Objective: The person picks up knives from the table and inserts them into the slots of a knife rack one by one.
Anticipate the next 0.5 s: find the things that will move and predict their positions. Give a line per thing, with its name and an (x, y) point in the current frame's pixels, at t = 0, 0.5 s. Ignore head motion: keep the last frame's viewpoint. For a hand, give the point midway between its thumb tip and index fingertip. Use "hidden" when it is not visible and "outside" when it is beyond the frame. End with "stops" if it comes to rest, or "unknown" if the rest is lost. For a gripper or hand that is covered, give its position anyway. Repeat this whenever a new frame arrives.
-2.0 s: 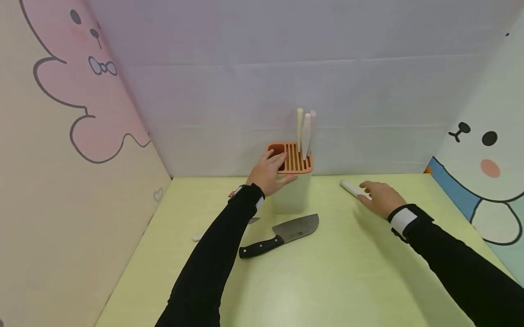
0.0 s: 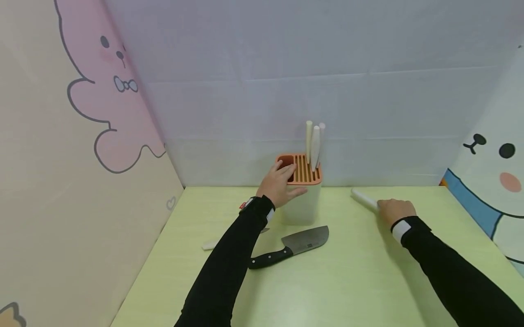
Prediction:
large white-handled knife: (374, 204) (383, 189)
right hand: (384, 212) (384, 195)

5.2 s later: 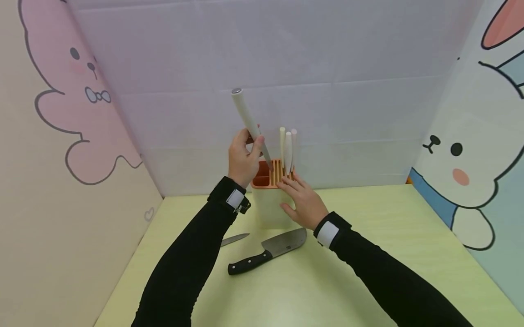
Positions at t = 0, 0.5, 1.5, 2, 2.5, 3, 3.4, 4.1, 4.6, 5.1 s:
large white-handled knife: (256, 134) (262, 140) (269, 153) (270, 155) (270, 157) (272, 160) stops
left hand: (261, 132) (267, 139) (272, 157) (272, 160) (274, 162) (274, 165) (274, 166) (274, 168) (240, 185) (265, 188)
right hand: (278, 194) (279, 194) (279, 195) (279, 195) (278, 194) (278, 195) (278, 195) (278, 195) (282, 202) (268, 252)

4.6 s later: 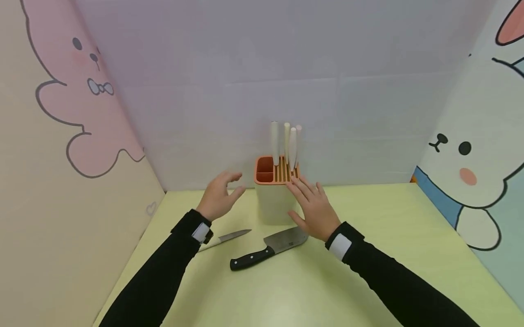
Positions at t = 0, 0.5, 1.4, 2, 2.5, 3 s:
black-handled cleaver: (273, 247) (271, 247) (269, 245) (272, 244) (286, 244) (303, 224)
left hand: (243, 181) (269, 185) (279, 187) stops
right hand: (286, 200) (270, 249) (263, 252) (268, 252) (282, 252) (302, 231)

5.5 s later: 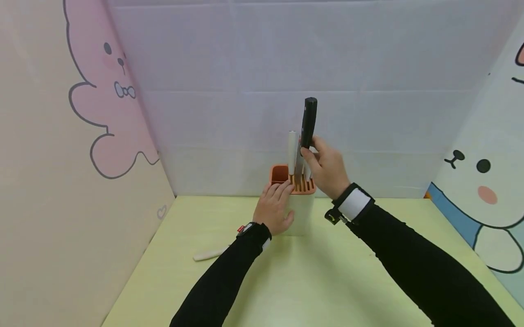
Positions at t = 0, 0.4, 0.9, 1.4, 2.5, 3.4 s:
black-handled cleaver: (305, 145) (301, 153) (299, 163) (295, 170) (295, 175) (296, 177)
right hand: (301, 144) (297, 150) (296, 159) (294, 168) (297, 174) (308, 183)

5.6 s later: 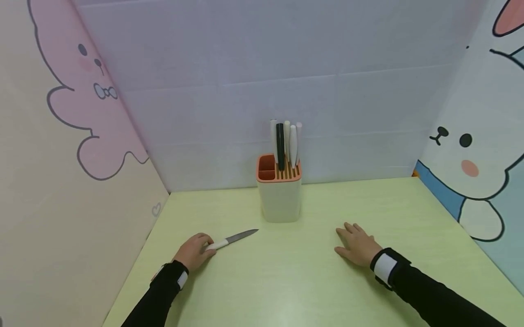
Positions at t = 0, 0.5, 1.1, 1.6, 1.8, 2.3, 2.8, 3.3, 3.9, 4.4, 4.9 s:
small cream-handled knife: (226, 242) (240, 238) (268, 233) (289, 230) (293, 232) (293, 236) (295, 233) (314, 196) (321, 133) (294, 135) (288, 147)
left hand: (213, 249) (227, 245) (253, 241) (275, 238) (282, 237) (289, 240) (287, 228) (270, 181) (279, 179) stops

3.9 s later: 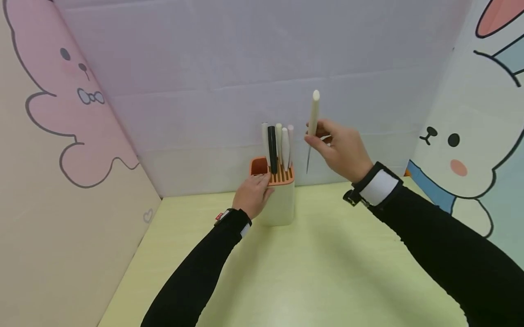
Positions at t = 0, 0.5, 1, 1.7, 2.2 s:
small cream-handled knife: (312, 135) (285, 138) (280, 150) (278, 167) (279, 169)
right hand: (305, 137) (279, 134) (275, 144) (273, 165) (275, 171)

